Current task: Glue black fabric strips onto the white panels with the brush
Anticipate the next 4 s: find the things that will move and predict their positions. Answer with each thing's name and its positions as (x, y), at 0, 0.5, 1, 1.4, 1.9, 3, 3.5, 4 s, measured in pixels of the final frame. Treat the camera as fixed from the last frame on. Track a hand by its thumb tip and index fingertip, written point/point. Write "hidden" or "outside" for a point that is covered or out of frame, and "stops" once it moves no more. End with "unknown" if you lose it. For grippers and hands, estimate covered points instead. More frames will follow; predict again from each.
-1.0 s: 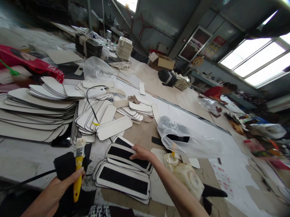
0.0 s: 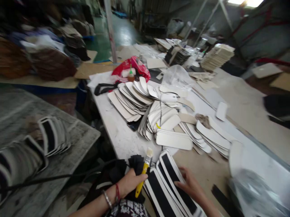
yellow-handled glue brush: (144, 166) (143, 171) (145, 174) (144, 171) (144, 170) (143, 170) (137, 164) (138, 163)
bundle of black fabric strips: (137, 163) (136, 166) (136, 170) (137, 167) (137, 166) (136, 167) (129, 161) (130, 159)
small stack of white panels with black strips: (177, 181) (174, 180) (180, 189) (189, 183) (182, 182) (174, 207) (165, 203) (159, 207)
thick stack of white panels with black strips: (160, 196) (160, 196) (160, 196) (160, 196) (160, 196) (160, 196) outside outside
right hand: (177, 181)/(178, 170) (172, 177)/(175, 165) (162, 175)/(159, 167) (177, 180)/(182, 160) (178, 191)/(185, 177) (173, 206)/(174, 198) (162, 205)/(171, 195) (156, 209)/(162, 195)

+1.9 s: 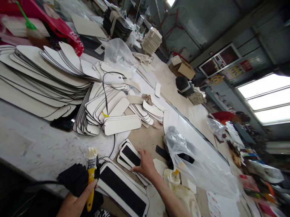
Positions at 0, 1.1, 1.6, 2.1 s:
yellow-handled glue brush: (91, 177) (87, 180) (74, 179) (79, 174)
bundle of black fabric strips: (77, 180) (72, 185) (57, 185) (64, 177)
small stack of white panels with black strips: (135, 160) (125, 196) (119, 195) (112, 206)
thick stack of white panels with black strips: (122, 191) (122, 191) (120, 212) outside
left hand: (97, 183)/(96, 180) (91, 187)/(92, 182) (79, 184)/(81, 183) (82, 182)/(84, 175)
right hand: (133, 169)/(138, 153) (127, 192)/(127, 183) (119, 196)/(126, 180) (110, 208)/(118, 185)

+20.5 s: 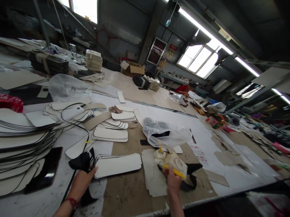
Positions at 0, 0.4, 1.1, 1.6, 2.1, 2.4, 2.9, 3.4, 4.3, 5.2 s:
yellow-handled glue brush: (171, 169) (114, 168) (139, 167) (122, 171) (147, 163) (142, 165) (100, 176) (117, 164) (112, 179) (111, 162)
bundle of black fabric strips: (84, 164) (85, 163) (85, 164) (77, 167) (90, 163) (83, 167) (72, 181) (72, 185) (83, 175) hidden
single black fabric strip: hidden hidden hidden hidden hidden hidden hidden (100, 170) (104, 180) (114, 170)
left hand: (98, 166)/(94, 169) (96, 165)/(94, 174) (97, 167)/(91, 182) (90, 166)/(88, 179) (99, 167)/(96, 171) (94, 167)/(95, 172) (84, 176)/(88, 180) (83, 181)/(86, 185) (101, 174)/(95, 182) unknown
right hand: (168, 165)/(168, 166) (116, 164)/(117, 166) (139, 166)/(136, 165) (123, 169)/(120, 172) (147, 162)/(146, 162) (142, 164)/(138, 165) (94, 174)/(95, 187) (110, 158)/(113, 165) (106, 186)/(106, 182) (108, 164)/(110, 167)

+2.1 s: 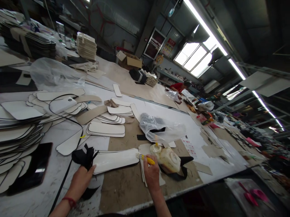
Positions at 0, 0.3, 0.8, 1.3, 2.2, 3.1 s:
yellow-handled glue brush: (146, 159) (142, 161) (97, 174) (115, 160) (111, 176) (108, 158)
bundle of black fabric strips: (85, 160) (77, 165) (66, 181) (66, 186) (79, 174) hidden
single black fabric strip: hidden hidden hidden (98, 167) (103, 179) (111, 166)
left hand: (95, 163)/(92, 168) (90, 164)/(91, 169) (80, 175)/(84, 179) (79, 181)/(82, 184) (99, 172)/(93, 181) unknown
right hand: (145, 158)/(144, 158) (142, 160)/(138, 161) (91, 172)/(92, 185) (108, 155)/(111, 161) (105, 184)/(105, 180) (105, 161)/(107, 163)

